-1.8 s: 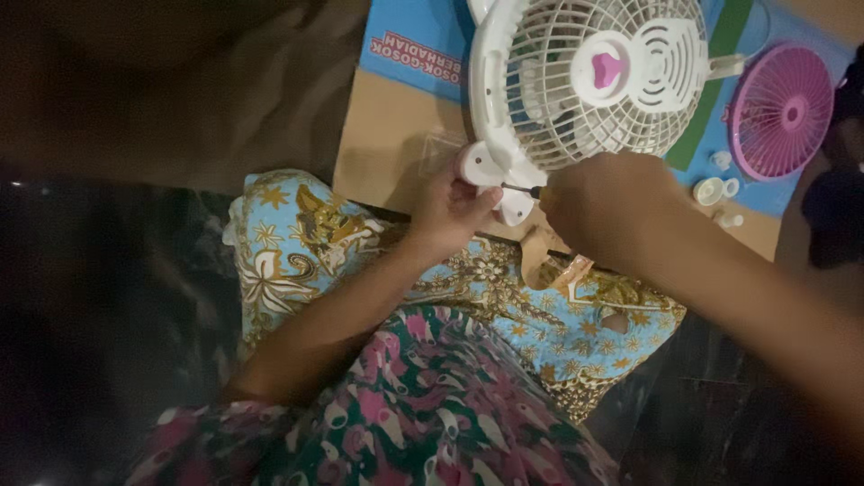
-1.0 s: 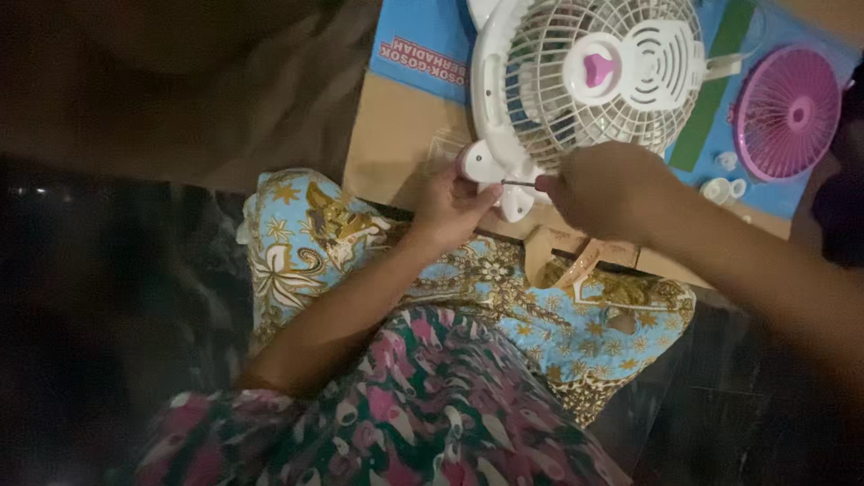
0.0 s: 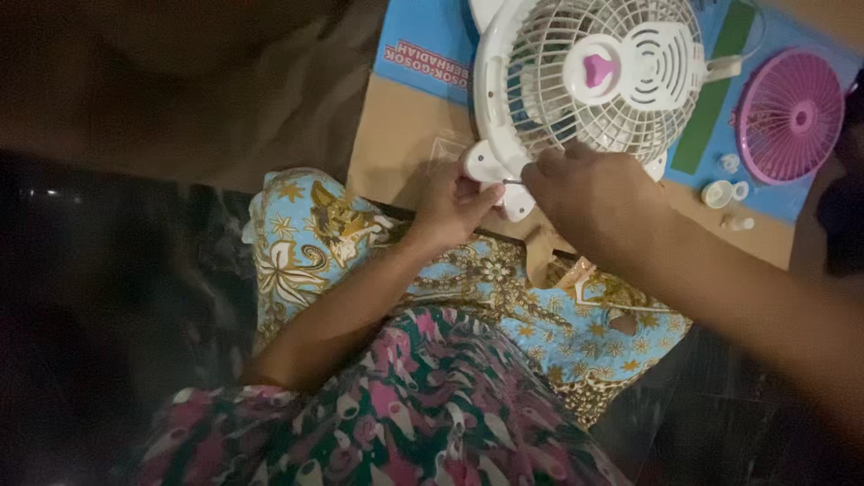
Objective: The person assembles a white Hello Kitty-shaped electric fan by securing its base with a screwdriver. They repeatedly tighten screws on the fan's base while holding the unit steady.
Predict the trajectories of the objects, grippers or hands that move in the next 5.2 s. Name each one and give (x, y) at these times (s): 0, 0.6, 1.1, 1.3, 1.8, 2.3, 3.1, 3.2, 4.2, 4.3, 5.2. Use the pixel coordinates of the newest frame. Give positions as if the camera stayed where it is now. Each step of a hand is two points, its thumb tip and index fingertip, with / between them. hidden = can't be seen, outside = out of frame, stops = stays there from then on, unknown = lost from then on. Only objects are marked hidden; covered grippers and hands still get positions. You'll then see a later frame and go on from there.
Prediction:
yellow-handled screwdriver: (518, 182) (536, 181) (539, 184) (542, 184) (511, 178) (541, 180) (542, 184) (541, 182) (510, 177) stops
right hand: (560, 205)/(542, 181) (546, 181)/(567, 186) (531, 198)/(534, 163) (543, 159)/(578, 174) (549, 209)/(546, 190) (546, 173)/(574, 192) (552, 175)/(578, 198) (551, 180)/(572, 191) (554, 197)/(552, 188) (534, 209)/(531, 197) (555, 199)/(538, 181)

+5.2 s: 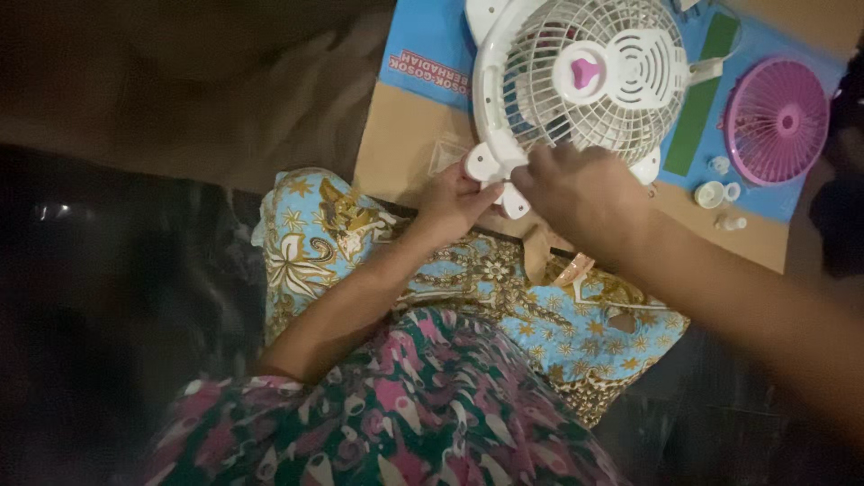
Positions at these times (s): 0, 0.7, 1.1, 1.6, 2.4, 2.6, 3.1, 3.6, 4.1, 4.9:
yellow-handled screwdriver: (509, 181) (510, 179) (541, 181) (506, 179) (530, 183) (538, 181) (538, 178) (541, 179) (528, 178) (507, 177)
right hand: (555, 199)/(538, 181) (552, 197)/(535, 175) (550, 174)/(595, 189) (553, 197)/(527, 176) (543, 208)/(531, 163) (541, 179)/(565, 172) (556, 187)/(555, 168) (549, 184)/(564, 167) (544, 201)/(547, 193) (560, 205)/(538, 183)

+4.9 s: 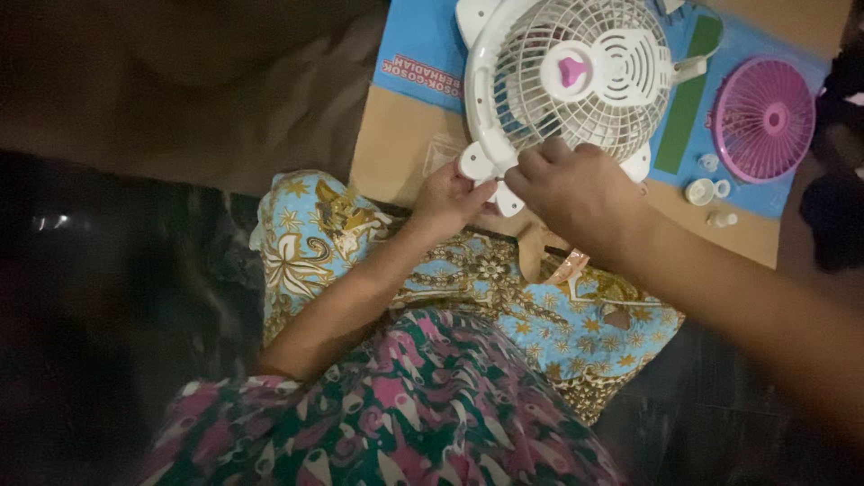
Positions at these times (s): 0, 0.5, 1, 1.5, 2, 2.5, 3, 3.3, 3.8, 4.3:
yellow-handled screwdriver: (502, 178) (529, 180) (528, 182) (515, 179) (540, 179) (509, 178) (539, 214) (548, 198) (529, 195) (511, 186)
white electric fan: (567, 76) (571, 79) (568, 77) (571, 79) (576, 78) (571, 77) (583, 81) stops
left hand: (491, 185)/(492, 161) (493, 185)/(489, 159) (493, 185)/(492, 162) (493, 184)/(486, 157) (495, 184)/(490, 160) (493, 184)/(491, 159) (499, 192)/(491, 155) (506, 201)/(484, 155) (507, 201)/(485, 149) (498, 200)/(481, 149)
right hand: (555, 205)/(533, 184) (531, 178)/(561, 190) (536, 201)/(527, 150) (549, 190)/(550, 186) (555, 185)/(565, 189) (540, 200)/(523, 175) (527, 218)/(541, 204) (538, 207)/(539, 201) (525, 209)/(534, 189) (513, 202)/(527, 190)

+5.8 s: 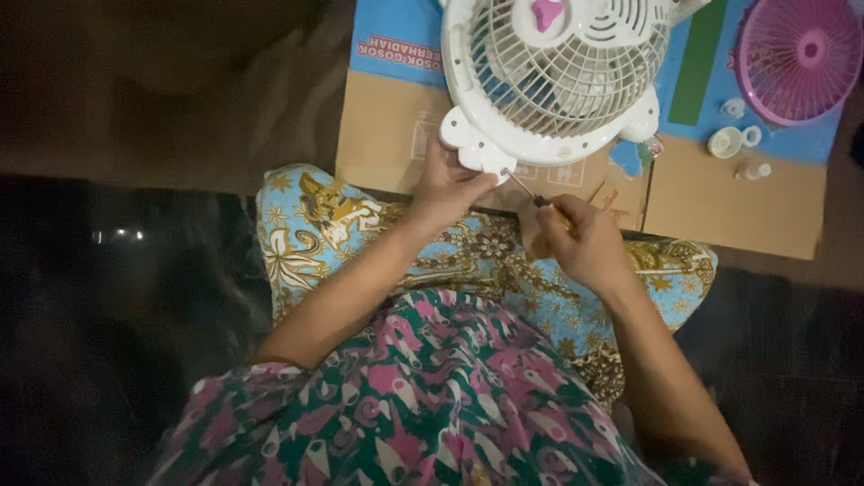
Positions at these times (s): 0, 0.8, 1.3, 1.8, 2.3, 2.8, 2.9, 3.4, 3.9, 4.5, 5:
yellow-handled screwdriver: (541, 203) (521, 158) (486, 158) (504, 150) (772, 146) (775, 128) (777, 123) (765, 141) (530, 178) (537, 174) (537, 174)
white electric fan: (555, 49) (554, 46) (557, 49) (559, 44) (541, 44) (540, 46) (539, 44) (532, 38) (550, 61) (568, 49) (568, 47)
left hand: (491, 173)/(463, 128) (494, 175)/(464, 129) (491, 173)/(461, 125) (494, 173)/(466, 128) (479, 178)/(458, 126) (475, 182)/(455, 126) (473, 185)/(453, 131) (473, 174)/(457, 126) (476, 171)/(464, 143) (488, 174)/(473, 144) (487, 173)/(474, 145)
right hand: (545, 214)/(546, 214) (510, 178)/(525, 168) (492, 183)/(515, 169) (507, 186)/(525, 165) (731, 164)/(730, 174) (741, 143)/(732, 146) (744, 141)/(733, 147) (735, 148)/(727, 163) (535, 196)/(546, 182) (540, 191)/(559, 181) (542, 187)/(559, 172)

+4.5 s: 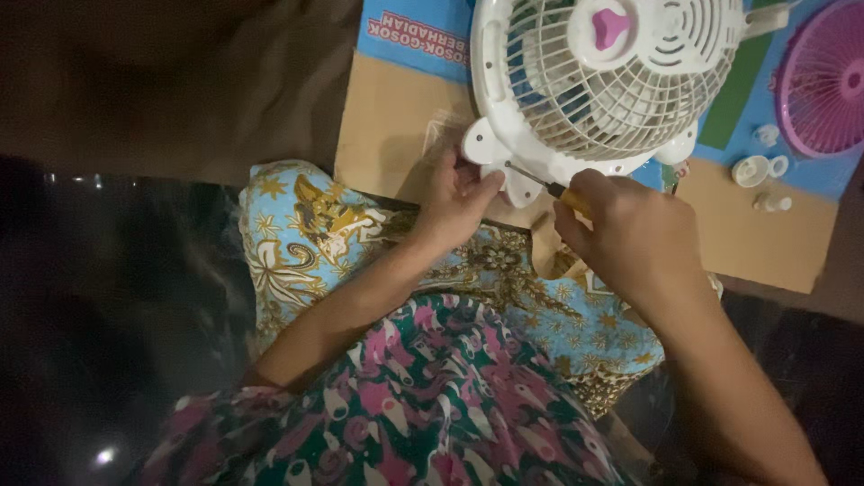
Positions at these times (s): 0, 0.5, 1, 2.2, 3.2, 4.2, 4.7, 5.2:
yellow-handled screwdriver: (559, 192) (560, 193) (537, 168) (477, 121) outside (829, 148) (528, 197) (534, 179)
white electric fan: (603, 49) (604, 46) (601, 52) (600, 45) (620, 30) (549, 36) (558, 53) (586, 35)
left hand: (499, 176)/(485, 141) (498, 175)/(486, 142) (486, 159)/(486, 137) (492, 169)/(488, 138) (501, 135)/(504, 122) (439, 139)/(449, 130) (471, 166)/(459, 135) (490, 160)/(472, 130)
right hand: (561, 212)/(582, 202) (564, 208)/(585, 194) (541, 181)/(562, 172) (474, 151)/(502, 144) (844, 170)/(829, 179) (804, 162)/(772, 169) (537, 219)/(548, 196) (542, 201)/(556, 175)

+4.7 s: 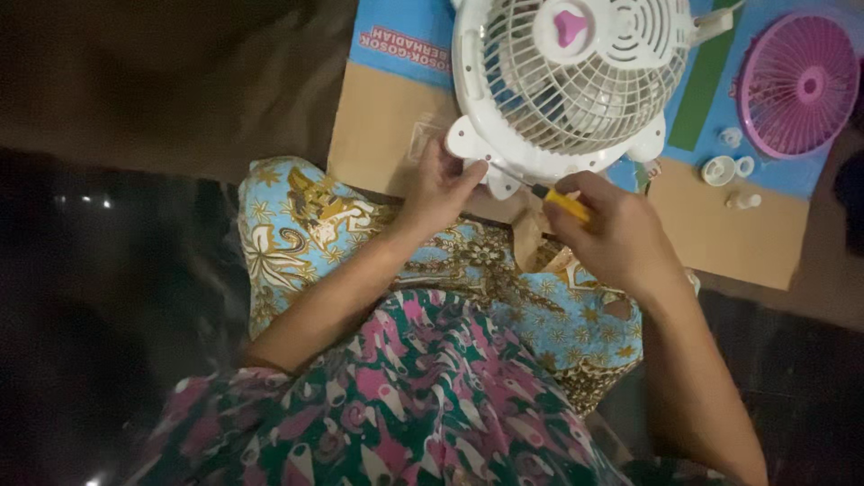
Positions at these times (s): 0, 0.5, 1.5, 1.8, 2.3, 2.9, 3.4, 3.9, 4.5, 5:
yellow-handled screwdriver: (543, 192) (549, 175) (532, 148) (542, 148) (534, 145) (547, 146) (507, 146) (535, 146) (547, 141) (518, 145)
white electric fan: (570, 59) (596, 43) (600, 34) (597, 30) (601, 28) (601, 27) (594, 28) (599, 28) stops
left hand: (483, 164)/(472, 134) (500, 158)/(483, 130) (507, 154)/(488, 118) (506, 154)/(487, 117) (506, 152)/(485, 114) (506, 153)/(486, 115) stops
right hand: (552, 212)/(561, 192) (556, 196)/(569, 171) (558, 159)/(562, 146) (552, 173)/(541, 105) (541, 155)/(565, 144) (559, 153)/(586, 149) (553, 156)/(529, 128) (556, 169)/(572, 148) (550, 153)/(578, 142) (519, 163)/(516, 139)

